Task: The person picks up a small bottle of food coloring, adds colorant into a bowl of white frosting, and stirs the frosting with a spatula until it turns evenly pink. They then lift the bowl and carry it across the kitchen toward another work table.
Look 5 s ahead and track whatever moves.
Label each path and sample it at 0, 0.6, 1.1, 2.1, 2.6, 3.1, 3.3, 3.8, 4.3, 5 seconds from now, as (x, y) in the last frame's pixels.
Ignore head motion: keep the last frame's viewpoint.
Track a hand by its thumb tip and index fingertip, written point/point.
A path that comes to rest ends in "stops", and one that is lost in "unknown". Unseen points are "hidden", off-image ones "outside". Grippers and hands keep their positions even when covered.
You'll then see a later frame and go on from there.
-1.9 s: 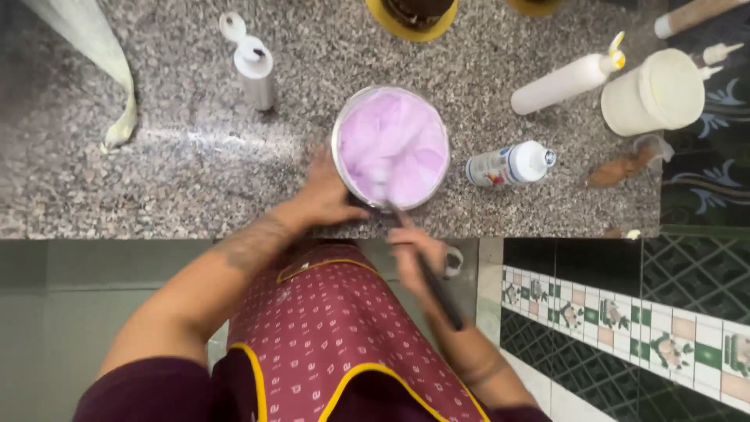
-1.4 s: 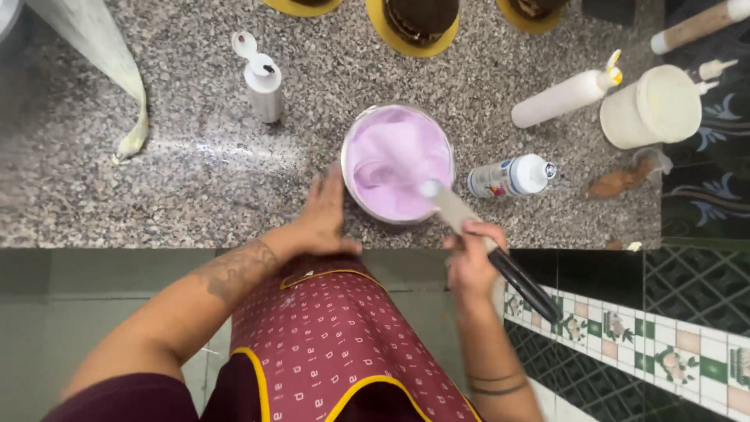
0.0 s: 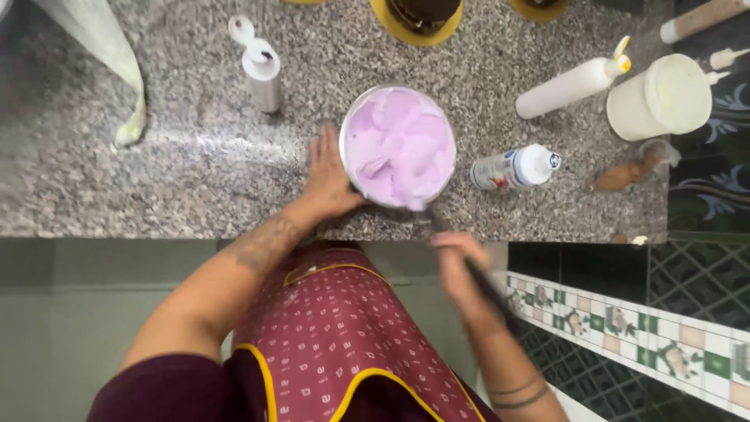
steel bowl of pink frosting: (397, 148) (423, 153) (438, 168) (437, 172) (434, 179) (445, 173) (432, 168) (426, 156) (425, 169) (419, 149)
long metal spatula with black handle: (449, 238) (503, 205) (442, 254) (444, 245) (511, 240) (443, 246) (492, 233) (445, 218) (483, 238) (443, 238)
left hand: (378, 208)/(356, 140) (396, 230)/(364, 156) (411, 242)/(387, 163) (403, 239)/(391, 163) (394, 248)/(382, 171) (407, 240)/(393, 162) (396, 241)/(380, 159) (393, 239)/(378, 157) (390, 226)/(368, 147) (387, 228)/(370, 150)
right hand: (447, 236)/(443, 238) (494, 217)/(497, 216) (454, 249)/(452, 253) (447, 247)/(445, 244) (502, 253)/(506, 251) (476, 252)/(471, 245) (488, 244)/(493, 240) (445, 231)/(446, 229) (474, 246)/(474, 245) (451, 236)/(447, 239)

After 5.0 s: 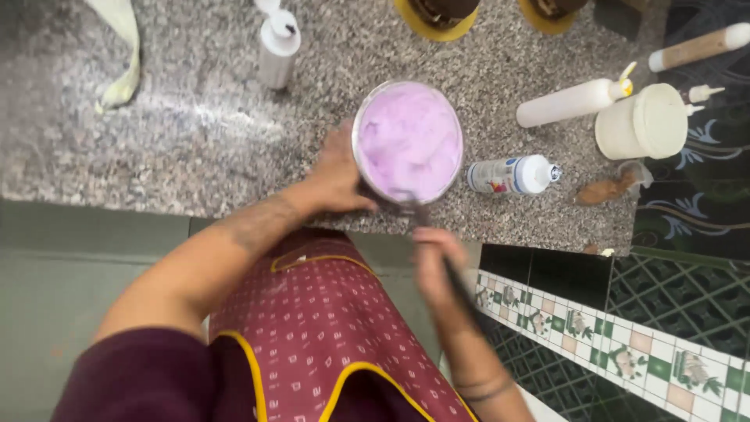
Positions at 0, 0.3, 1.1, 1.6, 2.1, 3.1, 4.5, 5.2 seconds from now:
steel bowl of pink frosting: (407, 142) (404, 152) (413, 152) (406, 149) (388, 153) (391, 146) (370, 134) (370, 134)
long metal spatula with black handle: (429, 233) (439, 234) (455, 216) (406, 235) (458, 219) (438, 220) (381, 213) (421, 238)
small white bottle with open flip cap: (279, 50) (279, 50) (279, 50) (279, 50) (279, 50) (279, 50) (623, 90) (523, 106)
left hand: (369, 220)/(357, 140) (369, 222)/(350, 143) (371, 222)/(362, 138) (374, 227)/(360, 145) (353, 229)/(337, 147) (354, 228)/(342, 145) (491, 97)/(503, 58) (316, 206)/(316, 199)
right hand: (436, 232)/(433, 235) (434, 239)/(431, 240) (448, 221)/(446, 223) (420, 237)/(418, 236) (446, 228)/(446, 226) (438, 226)/(439, 222) (448, 266)/(434, 259) (422, 257)/(418, 223)

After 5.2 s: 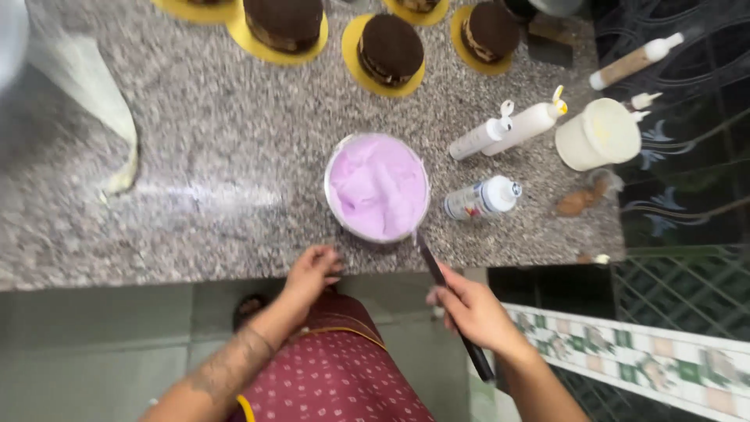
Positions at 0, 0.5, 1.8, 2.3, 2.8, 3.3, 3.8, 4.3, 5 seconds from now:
steel bowl of pink frosting: (377, 188) (380, 194) (399, 215) (372, 204) (355, 208) (372, 196) (366, 210) (357, 206) (357, 204)
long metal spatula with black handle: (434, 270) (418, 321) (451, 289) (430, 253) (367, 280) (412, 266) (436, 252) (385, 271) (402, 260)
left hand: (337, 254)/(336, 247) (334, 235)/(374, 245) (384, 273)/(338, 210) (353, 293)/(321, 216) (346, 284)/(310, 213) (361, 282)/(317, 211) (358, 306)/(317, 229) (357, 281)/(318, 215) (354, 294)/(318, 222)
right hand: (438, 288)/(429, 256) (460, 389)/(440, 347) (475, 301)/(471, 288) (451, 289)/(438, 263) (410, 297)/(396, 276) (451, 276)/(443, 257) (442, 282)/(436, 267) (422, 287)/(414, 270) (430, 273)/(423, 260)

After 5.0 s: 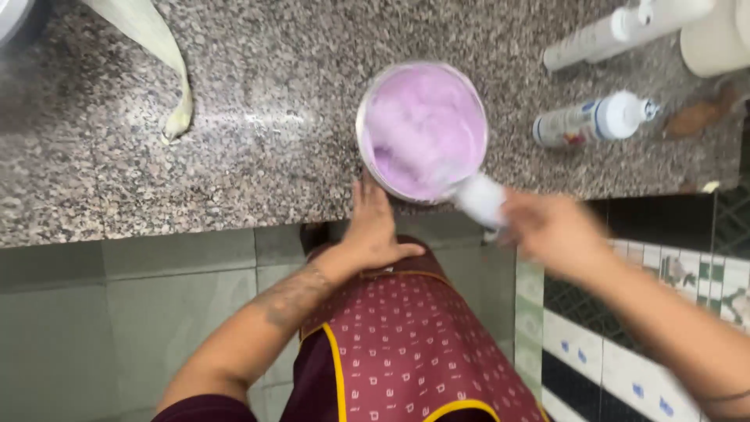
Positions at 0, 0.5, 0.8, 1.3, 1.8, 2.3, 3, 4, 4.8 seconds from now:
steel bowl of pink frosting: (422, 132) (420, 113) (420, 98) (412, 110) (420, 100) (422, 129) (421, 119) (429, 119) (421, 91)
long metal spatula with black handle: (475, 195) (470, 195) (479, 182) (491, 158) (440, 195) (494, 183) (431, 203) (490, 181) (449, 148)
left hand: (418, 229)/(381, 153) (410, 189)/(349, 124) (409, 193)/(344, 113) (412, 216)/(363, 134) (407, 185)/(360, 108) (385, 225)/(346, 133) (400, 193)/(343, 117) (418, 212)/(388, 133) (440, 161)/(371, 106)
right hand: (507, 210)/(498, 195) (504, 214)/(493, 194) (507, 209)/(500, 185) (522, 195)/(510, 181) (481, 209)/(473, 189) (513, 205)/(507, 187) (483, 224)/(469, 200) (521, 206)/(510, 196) (482, 206)/(466, 171)

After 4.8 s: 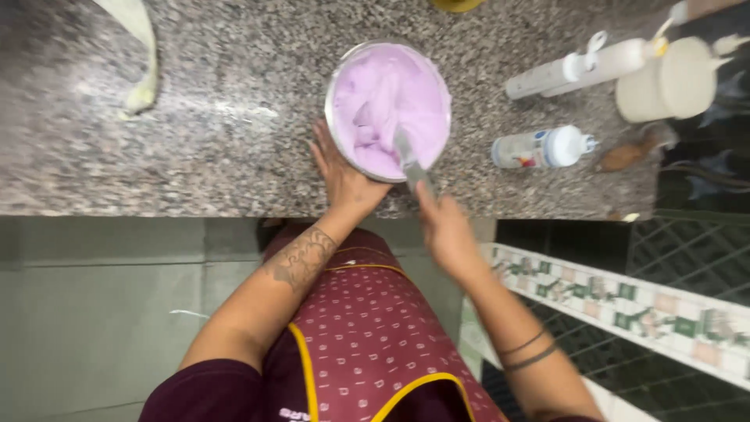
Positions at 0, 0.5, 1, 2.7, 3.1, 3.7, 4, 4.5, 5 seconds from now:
steel bowl of pink frosting: (388, 113) (383, 104) (373, 109) (335, 98) stops
long metal spatula with black handle: (411, 168) (423, 169) (484, 167) hidden (475, 195) (214, 249) outside (275, 178) (292, 279)
white piping bag: (141, 38) (141, 38) (141, 38) (141, 38) (141, 38) (141, 38) (141, 38) (195, 86) (194, 56)
left hand: (402, 180)/(340, 124) (400, 170)/(322, 120) (391, 169)/(324, 119) (62, 213)/outside outside outside outside (3, 143)/(37, 138) (39, 271)/(62, 269)
right hand: (439, 223)/(426, 189) (448, 212)/(439, 201) (554, 219)/(537, 193) unknown

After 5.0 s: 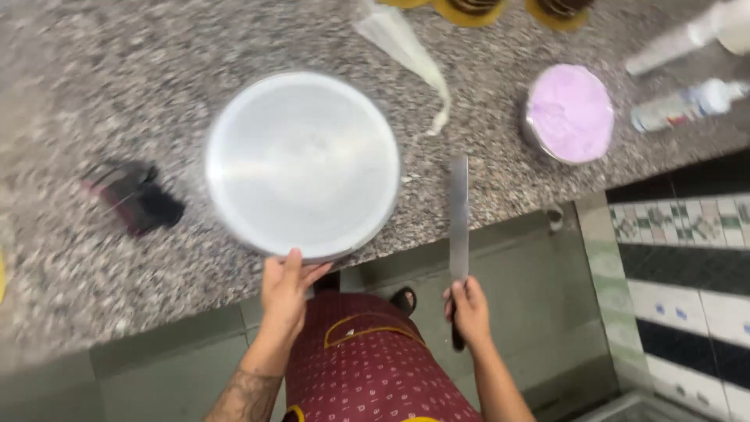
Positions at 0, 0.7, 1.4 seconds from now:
long metal spatula with black handle: (459, 246) outside outside
left hand: (293, 251)/(297, 250) (412, 381)/(416, 381) outside
right hand: (456, 284)/(451, 289) outside outside

